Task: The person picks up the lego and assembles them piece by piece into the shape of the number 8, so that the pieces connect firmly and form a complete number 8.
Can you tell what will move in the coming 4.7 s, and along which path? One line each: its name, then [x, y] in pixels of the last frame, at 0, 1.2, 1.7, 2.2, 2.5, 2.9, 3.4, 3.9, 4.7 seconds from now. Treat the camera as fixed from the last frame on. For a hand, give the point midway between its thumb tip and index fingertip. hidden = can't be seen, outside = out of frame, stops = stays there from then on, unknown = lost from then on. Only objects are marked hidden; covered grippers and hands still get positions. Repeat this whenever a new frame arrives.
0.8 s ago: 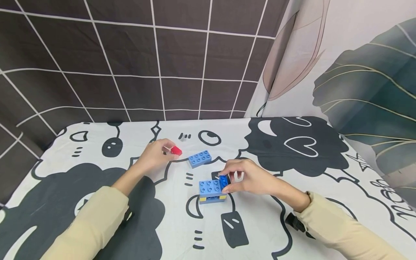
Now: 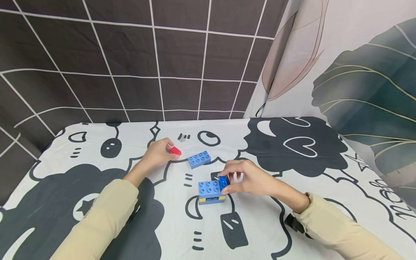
small red lego brick: [176, 151] [173, 151] [173, 151] [180, 154] [187, 159] [194, 172] [201, 183] stops
left hand: [176, 151] [174, 152] [176, 150] [184, 154] [190, 160] [201, 172] [208, 186] stops

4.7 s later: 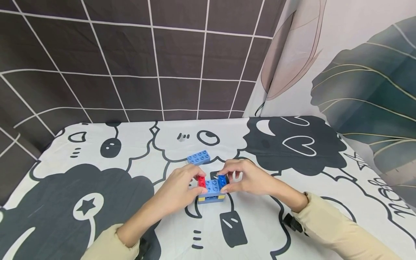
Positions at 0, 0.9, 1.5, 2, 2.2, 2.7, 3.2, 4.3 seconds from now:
right hand: [222, 186] [222, 186] [222, 186] [222, 186] [223, 184] [226, 172] [222, 169] [213, 161]

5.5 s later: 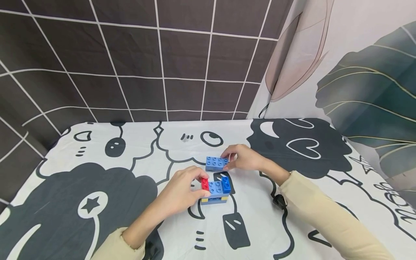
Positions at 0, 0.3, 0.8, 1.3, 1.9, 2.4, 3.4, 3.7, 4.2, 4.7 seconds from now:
light blue 2x4 lego brick: [217, 164] [221, 163] [224, 166] [221, 176] [215, 180] [216, 181] [216, 182] [216, 182] [217, 182] hidden
right hand: [225, 165] [230, 165] [233, 168] [231, 177] [226, 182] stops

